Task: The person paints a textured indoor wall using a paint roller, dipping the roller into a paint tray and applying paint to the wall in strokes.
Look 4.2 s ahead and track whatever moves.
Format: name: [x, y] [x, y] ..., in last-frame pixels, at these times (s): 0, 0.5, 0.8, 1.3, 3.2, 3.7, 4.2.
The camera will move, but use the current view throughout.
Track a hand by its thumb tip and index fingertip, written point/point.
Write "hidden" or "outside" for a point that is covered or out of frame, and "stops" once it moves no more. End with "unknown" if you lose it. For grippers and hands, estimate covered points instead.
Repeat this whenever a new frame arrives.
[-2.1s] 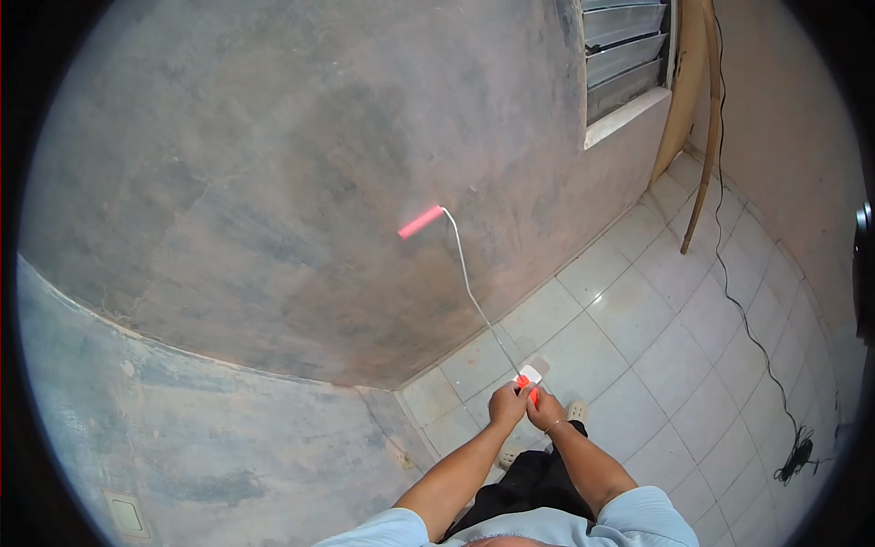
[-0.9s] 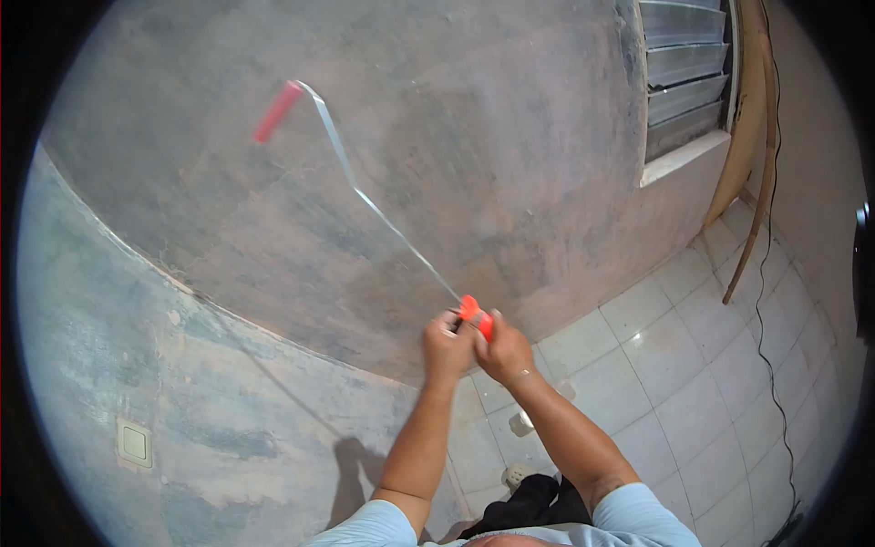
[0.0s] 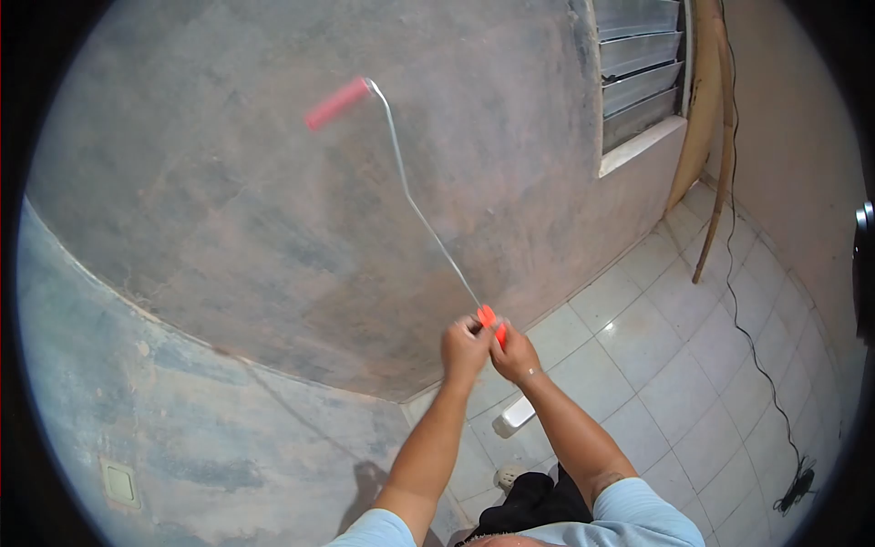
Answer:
pink paint roller with long metal rod and orange handle: [410, 200] [447, 218] [476, 241] [492, 269] [774, 251] [701, 300] [669, 395]
small dark lighter-like object: [476, 327] [507, 339] [534, 337] [544, 362] hidden hidden hidden
left hand: [497, 326]/[487, 334] [528, 331]/[518, 339] [551, 333]/[542, 340] [559, 358]/[547, 363] [735, 375]/[730, 375] [689, 424]/[685, 428] [713, 456]/[702, 447]
right hand: [491, 339]/[499, 334] [521, 346]/[527, 337] [546, 345]/[552, 338] [553, 371]/[558, 366] [705, 545]/outside [763, 441]/[760, 443] [707, 481]/[703, 461]

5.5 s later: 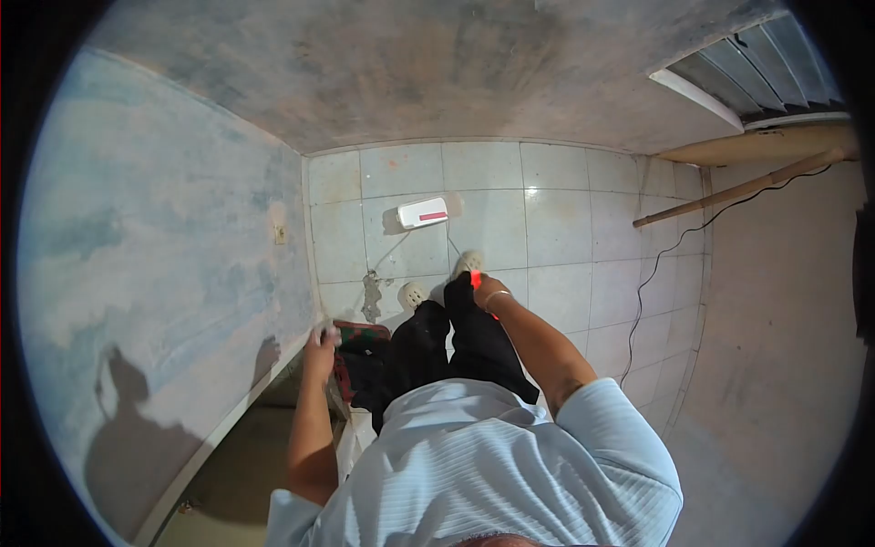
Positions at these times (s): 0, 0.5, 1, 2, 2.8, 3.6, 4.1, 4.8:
pink paint roller with long metal rod and orange handle: [453, 245] [443, 222] [441, 216] [440, 214] [443, 217] [446, 216] [452, 208] [455, 205]
small dark lighter-like object: hidden [366, 431] [366, 385] [369, 402] [368, 397] [374, 400] stops
left hand: [333, 331]/[332, 326] [366, 425]/[365, 425] [367, 382]/[364, 379] [371, 399]/[369, 397] [370, 394]/[368, 391] [377, 397]/[375, 395] [376, 395]/[373, 393] [379, 390]/[377, 387]
right hand: [477, 287]/[481, 281] [453, 253]/[456, 249] [455, 244]/[457, 250] [457, 243]/[459, 248] [460, 247]/[461, 249] [467, 247]/[468, 251] [464, 218]/[468, 225] [473, 211]/[477, 219]

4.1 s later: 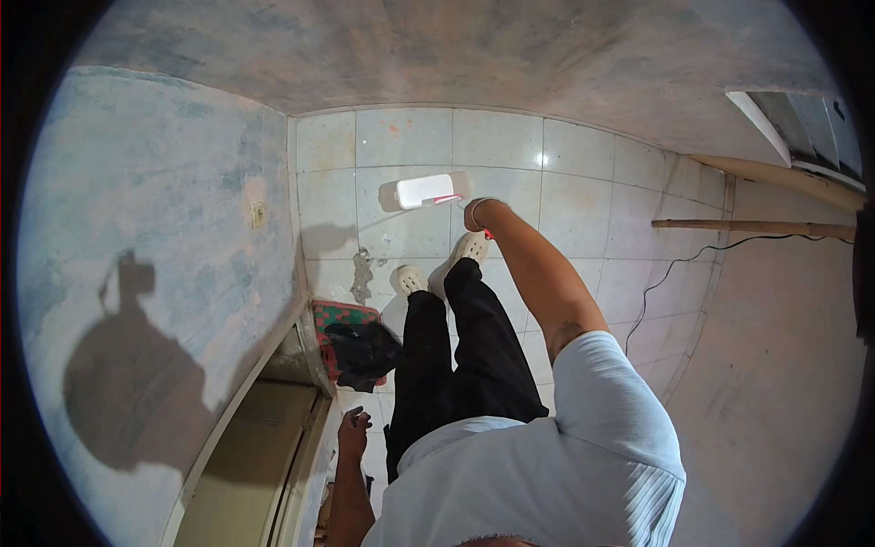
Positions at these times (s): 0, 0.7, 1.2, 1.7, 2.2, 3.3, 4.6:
pink paint roller with long metal rod and orange handle: [463, 205] [468, 205] [463, 208] [462, 200] [466, 209] [455, 199] [718, 215]
left hand: [365, 416]/[361, 410] [368, 411]/[366, 404] [372, 416]/[369, 408] [371, 413]/[368, 406] [377, 409]/[374, 403] [365, 406]/[361, 400] [362, 318]/[357, 311]
right hand: [478, 221]/[482, 228] [491, 217]/[495, 226] [479, 228]/[484, 234] [476, 214]/[480, 219] [486, 241]/[488, 246] [465, 236]/[467, 236] [646, 353]/[660, 339]

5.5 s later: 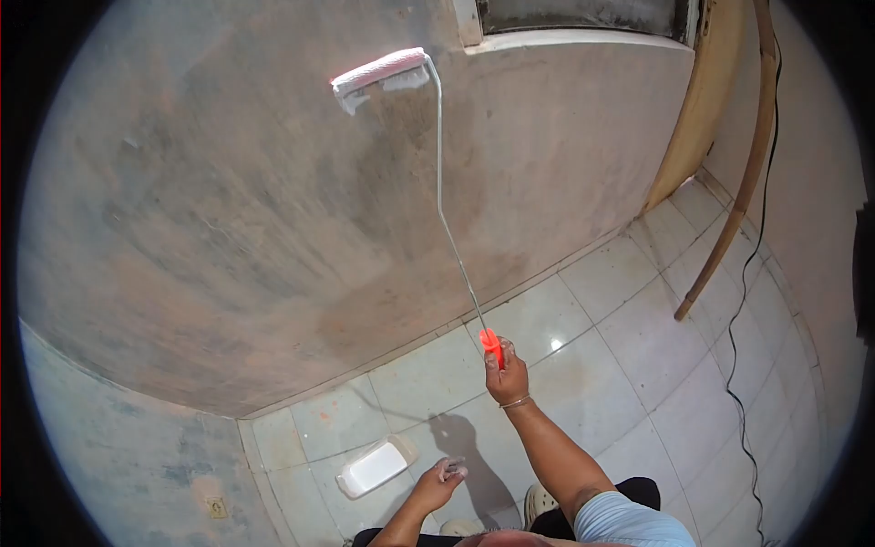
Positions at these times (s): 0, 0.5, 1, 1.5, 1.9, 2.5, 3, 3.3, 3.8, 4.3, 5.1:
pink paint roller with long metal rod and orange handle: [442, 216] [434, 127] [449, 142] [459, 141] [465, 178] [459, 58] [466, 72] [485, 111] [468, 61] [468, 47] [450, 42]
small dark lighter-like object: [453, 470] [453, 446] [452, 428] [445, 426] [446, 425] [449, 421] [441, 419] [439, 416] [440, 417] [420, 422] [365, 439]
left hand: [464, 471]/[460, 462] [466, 450]/[458, 437] [462, 433]/[456, 423] [457, 431]/[451, 422] [455, 427]/[450, 419] [458, 425]/[453, 417] [452, 426]/[447, 417] [450, 421]/[446, 413] [449, 422]/[446, 414] [429, 428]/[424, 420] [377, 443]/[373, 427]
right hand: [490, 355]/[495, 339] [473, 300]/[476, 289] [486, 308]/[493, 293] [499, 321]/[505, 305] [494, 343]/[503, 326] [495, 269]/[500, 255] [495, 275]/[496, 263] [508, 306]/[511, 287] [506, 262]/[511, 242] [513, 268]/[524, 244] [510, 287]/[515, 265]

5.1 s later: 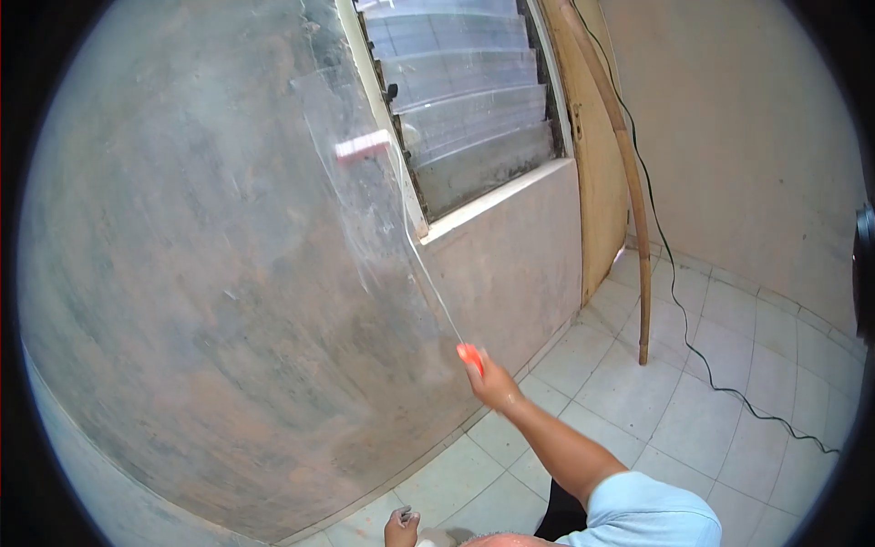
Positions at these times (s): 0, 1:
pink paint roller with long metal rod and orange handle: [412, 246] [358, 129]
right hand: [471, 365]/[473, 356] [406, 240]/[412, 232]

